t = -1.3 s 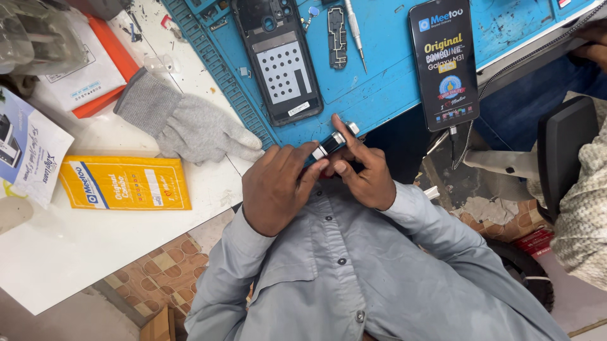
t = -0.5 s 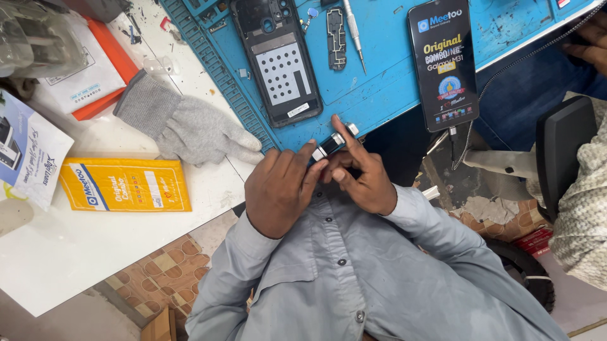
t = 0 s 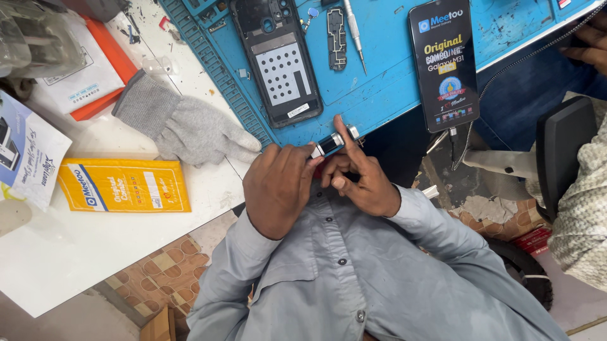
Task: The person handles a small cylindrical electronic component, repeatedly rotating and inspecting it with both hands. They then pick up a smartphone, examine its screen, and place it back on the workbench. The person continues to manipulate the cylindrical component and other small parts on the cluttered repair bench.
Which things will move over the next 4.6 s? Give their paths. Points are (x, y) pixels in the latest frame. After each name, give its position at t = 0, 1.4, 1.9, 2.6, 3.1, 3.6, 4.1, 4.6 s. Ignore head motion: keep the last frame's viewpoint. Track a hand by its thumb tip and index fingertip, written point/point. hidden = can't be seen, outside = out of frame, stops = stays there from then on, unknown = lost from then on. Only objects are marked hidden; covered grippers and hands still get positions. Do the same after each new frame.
left hand: (320, 160)/(311, 144) (327, 168)/(316, 149) (331, 171)/(316, 149) (328, 169)/(313, 152) (324, 167)/(309, 160) (326, 166)/(310, 156) (326, 167)/(311, 154) (327, 167)/(312, 151)
right hand: (335, 183)/(341, 118) (345, 191)/(346, 122) (345, 197)/(345, 122) (341, 199)/(344, 124) (336, 205)/(338, 128) (337, 205)/(338, 125) (339, 204)/(341, 123) (326, 205)/(335, 125)

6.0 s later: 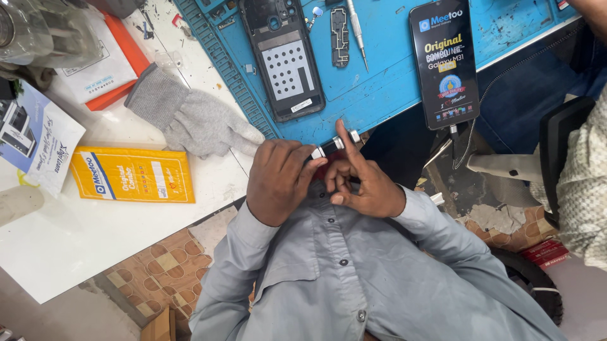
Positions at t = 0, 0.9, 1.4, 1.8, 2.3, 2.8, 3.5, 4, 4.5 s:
small black and silver cylindrical clamp: (331, 147) (334, 145) (348, 139) (337, 145) (331, 148) stops
left hand: (324, 163)/(313, 147) (329, 164)/(313, 150) (332, 175)/(317, 145) (326, 163)/(318, 147) (326, 166)/(311, 150) (329, 161)/(319, 142) (331, 159)/(320, 140) (321, 164)/(310, 147) (321, 165)/(308, 146)
right hand: (329, 201)/(342, 123) (396, 169)/(337, 123) (410, 153)/(343, 121) (372, 184)/(341, 121) (348, 197)/(339, 124) (337, 204)/(338, 124) (335, 200)/(339, 128) stops

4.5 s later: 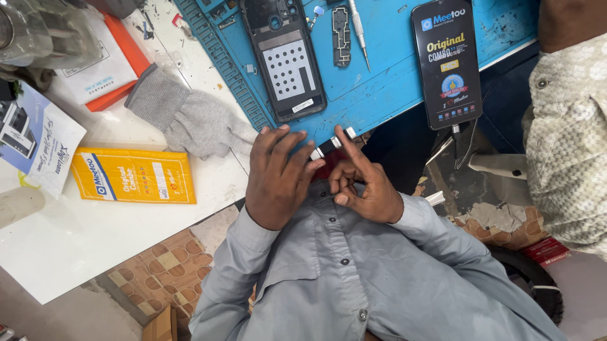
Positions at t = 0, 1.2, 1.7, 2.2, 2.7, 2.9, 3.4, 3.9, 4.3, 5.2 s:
small black and silver cylindrical clamp: (329, 146) (330, 145) (330, 145) (330, 146) (330, 145) (330, 145) (327, 146) (323, 146) (326, 146) (349, 156)
left hand: (322, 165)/(309, 146) (324, 163)/(312, 145) (325, 164)/(312, 147) (322, 165)/(310, 147) (323, 165)/(310, 149) (323, 163)/(312, 149) (320, 163)/(309, 148) (317, 164)/(305, 152) (322, 161)/(308, 150) (338, 180)/(329, 158)
right hand: (334, 200)/(341, 126) (333, 177)/(341, 127) (335, 173)/(341, 126) (339, 173)/(340, 128) (339, 170)/(341, 127) (339, 171)/(341, 127) (335, 172)/(337, 128) (330, 175)/(333, 129) (332, 174)/(335, 129) (361, 193)/(360, 128)

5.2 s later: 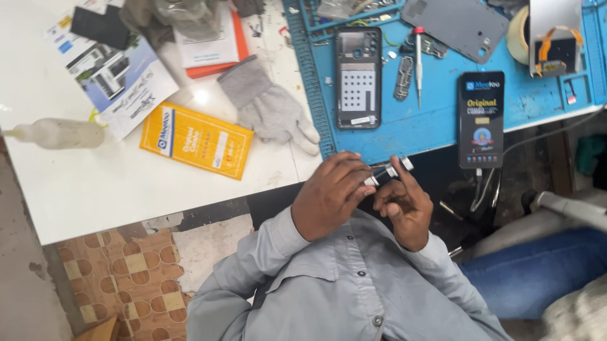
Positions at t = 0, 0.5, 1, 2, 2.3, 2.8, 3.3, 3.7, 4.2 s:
small black and silver cylindrical clamp: (384, 175) (373, 166) (371, 167) (370, 170) (372, 168) (371, 168) (369, 168) (360, 182) (365, 186)
left hand: (371, 192)/(368, 172) (358, 184)/(356, 166) (356, 185)/(353, 169) (357, 187)/(351, 171) (360, 186)/(353, 168) (361, 186)/(352, 170) (359, 182)/(348, 169) (340, 169)/(335, 200) (339, 179)/(338, 208)
right hand: (388, 210)/(395, 157) (374, 194)/(387, 151) (378, 189)/(377, 153) (368, 207)/(376, 157) (370, 206)/(376, 156) (367, 207)/(377, 155) (369, 207)/(376, 155) (347, 231)/(371, 170) (353, 232)/(373, 174)

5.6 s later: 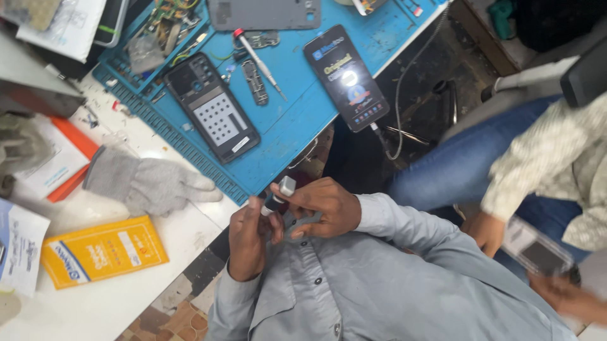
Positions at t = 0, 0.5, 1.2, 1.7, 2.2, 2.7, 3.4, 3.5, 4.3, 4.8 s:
small black and silver cylindrical clamp: (278, 196) (278, 194) (156, 206) (161, 203) (160, 200) (160, 200) (160, 200) (160, 200) (160, 200) hidden
black smartphone with Meetoo screen film: (346, 79) (346, 79) (346, 79) (346, 78) (300, 119) (251, 167) (257, 134) (255, 131) (249, 129) (242, 137)
left hand: (251, 199)/(280, 197) (269, 209)/(265, 191) (162, 218)/(145, 212) (173, 213)/(144, 211) (231, 179)/(213, 145) (239, 152)/(242, 135) (237, 107)/(247, 87) (239, 105)/(255, 82) (227, 105)/(234, 82) (216, 116)/(224, 98)
right hand: (295, 240)/(276, 185) (296, 240)/(274, 185) (415, 83)/(401, 85) (369, 101)/(359, 101) (335, 142)/(327, 134) (291, 175)/(289, 164) (289, 144)/(284, 143) (289, 142)/(283, 141) outside outside

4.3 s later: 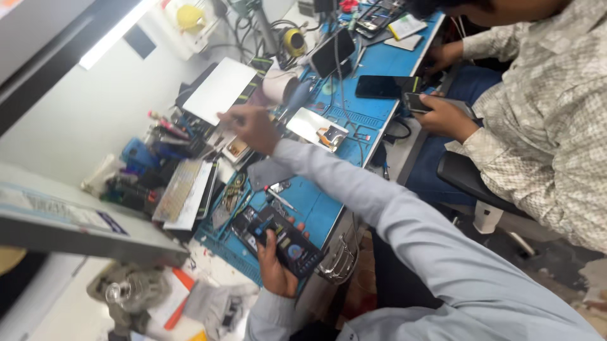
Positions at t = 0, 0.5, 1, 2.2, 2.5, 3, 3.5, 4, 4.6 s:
black smartphone with Meetoo screen film: (285, 243) (283, 254) (279, 262) (278, 259) (278, 259) (279, 263) (276, 266) stops
left hand: (269, 232)/(273, 218) (265, 244)/(270, 231) (261, 252)/(265, 240) (264, 248)/(268, 237) (264, 249)/(268, 238) (261, 253)/(262, 239) (260, 253)/(260, 241) stops
right hand: (221, 118)/(225, 121) (204, 150)/(219, 149) (201, 165)/(219, 163) (203, 164)/(217, 163) (203, 165)/(217, 164) (199, 165)/(216, 162) stops

